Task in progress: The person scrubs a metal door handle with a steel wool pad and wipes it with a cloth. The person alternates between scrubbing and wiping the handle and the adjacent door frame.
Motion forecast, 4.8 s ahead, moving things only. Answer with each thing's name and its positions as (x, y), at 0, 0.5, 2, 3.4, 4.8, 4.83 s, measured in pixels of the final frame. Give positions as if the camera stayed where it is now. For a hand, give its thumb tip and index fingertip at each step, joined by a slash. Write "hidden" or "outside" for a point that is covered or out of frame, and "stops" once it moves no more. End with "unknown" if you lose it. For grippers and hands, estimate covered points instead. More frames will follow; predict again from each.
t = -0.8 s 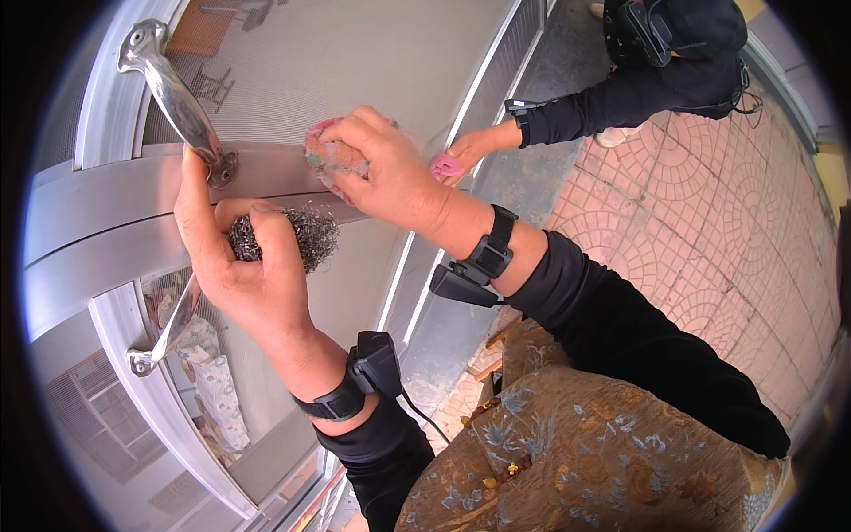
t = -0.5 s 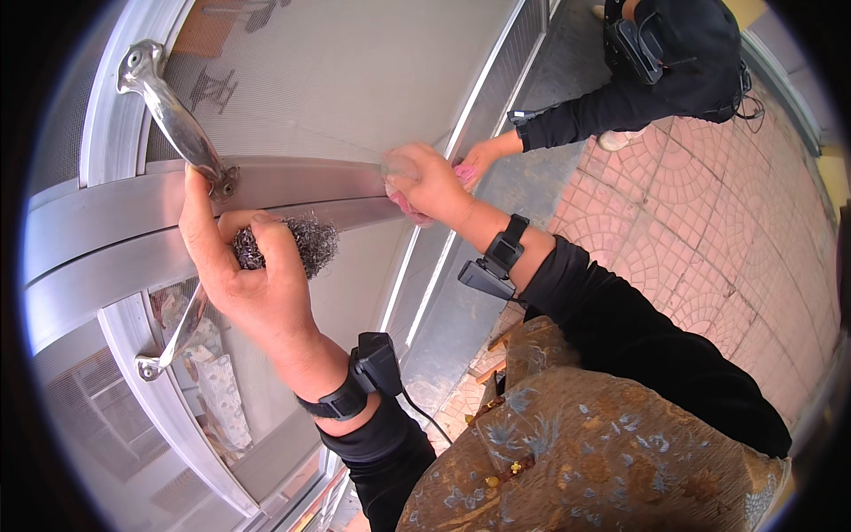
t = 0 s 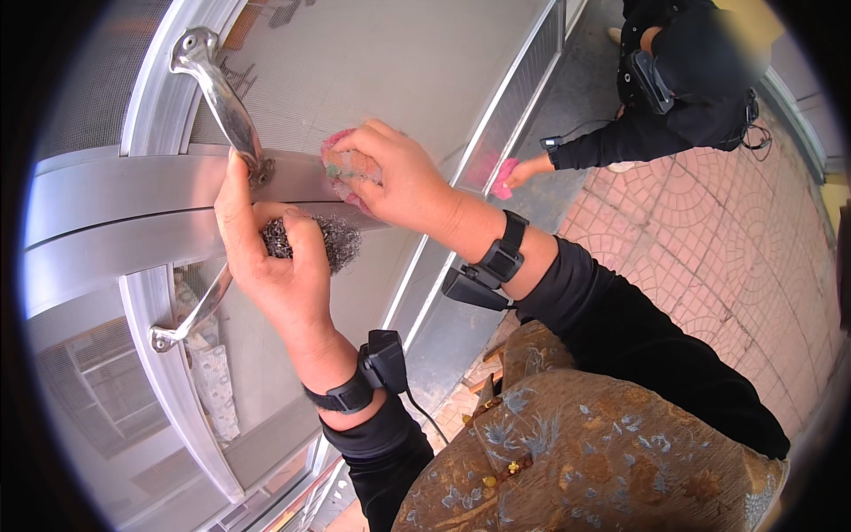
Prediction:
steel wool pad: (311, 242) (313, 239) (316, 236) (442, 404) (331, 385) (326, 384)
pink patterned cloth: (350, 170) (295, 155) (461, 240) (454, 322) (431, 253) (429, 253)
left hand: (286, 219)/(237, 152) (288, 222)/(235, 155) (285, 211)/(229, 151) (429, 375)/(421, 357) (336, 380)/(325, 359) (307, 381)/(295, 359)
right hand: (354, 180)/(340, 155) (298, 183)/(286, 147) (456, 225)/(465, 209) (441, 317)/(445, 298) (430, 247)/(433, 213) (427, 249)/(430, 213)

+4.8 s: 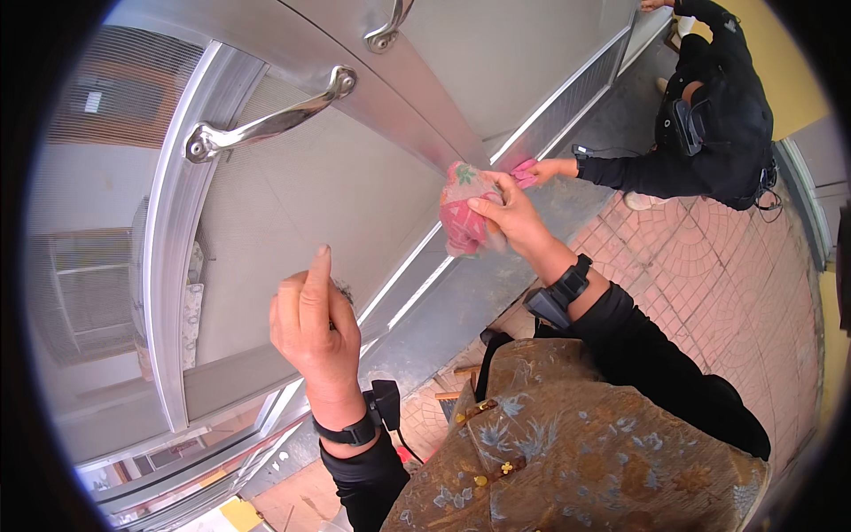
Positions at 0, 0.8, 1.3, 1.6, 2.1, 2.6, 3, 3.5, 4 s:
steel wool pad: (342, 291) (408, 306) (380, 275) (357, 248) (302, 180) (307, 169) (305, 173) (303, 179) (385, 164)
pink patterned cloth: (467, 209) (412, 251) (424, 193) (364, 113) (462, 210) (438, 172) (432, 168) (478, 175) (460, 150)
left hand: (319, 286)/(321, 250) (401, 256)/(396, 229) (292, 218)/(275, 169) (291, 135)/(283, 98) (309, 123)/(294, 102) (307, 112)/(293, 98) unknown
right hand: (469, 201)/(475, 175) (422, 238)/(416, 215) (417, 193)/(433, 145) (368, 148)/(358, 97) (458, 202)/(474, 192) (428, 171)/(442, 157) (427, 169)/(444, 147) (473, 165)/(480, 156) (453, 153)/(465, 133)

